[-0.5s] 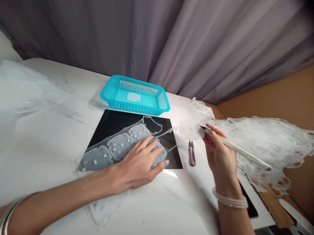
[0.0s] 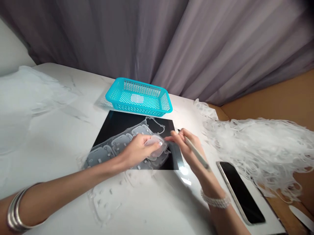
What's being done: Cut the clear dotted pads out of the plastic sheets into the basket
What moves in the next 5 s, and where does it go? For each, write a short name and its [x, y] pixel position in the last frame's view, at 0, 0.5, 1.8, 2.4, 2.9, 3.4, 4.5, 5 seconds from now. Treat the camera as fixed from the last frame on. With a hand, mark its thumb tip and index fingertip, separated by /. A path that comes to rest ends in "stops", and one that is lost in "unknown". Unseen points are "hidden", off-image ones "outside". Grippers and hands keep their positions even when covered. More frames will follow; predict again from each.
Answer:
white pen-shaped craft knife: [194, 150] hidden [228, 165] [212, 152] [202, 144] [189, 143] [168, 159] [155, 169]
clear plastic sheet of dotted pads: [127, 164] hidden [136, 162] [136, 162] [135, 159] [136, 158] [131, 160] [131, 158]
clear dotted pad: [156, 146] [147, 132] [153, 141] [139, 100] [136, 100] stops
clear dotted pad: [141, 131] [141, 131] [141, 131] [141, 131] [141, 131] [141, 131] [141, 131] [149, 132]
left hand: [161, 143]/[159, 151] [149, 125]/[153, 126] [148, 129]/[159, 131] [142, 103]/[144, 86] [156, 154]/[161, 143] [145, 150]/[149, 137] [141, 153]/[143, 141] [139, 153]/[143, 140]

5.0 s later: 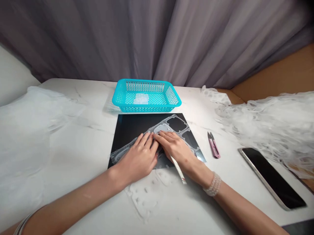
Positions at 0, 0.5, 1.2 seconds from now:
white pen-shaped craft knife: [177, 166] [241, 127] [200, 136]
clear plastic sheet of dotted pads: [150, 159] [157, 160] [157, 164]
clear dotted pad: [163, 130] [192, 120] [164, 144]
left hand: [156, 153]/[157, 139] [159, 150]/[159, 139] [175, 141]/[172, 149]
right hand: [159, 142]/[150, 138] [215, 112]/[211, 105] [175, 129]/[188, 134]

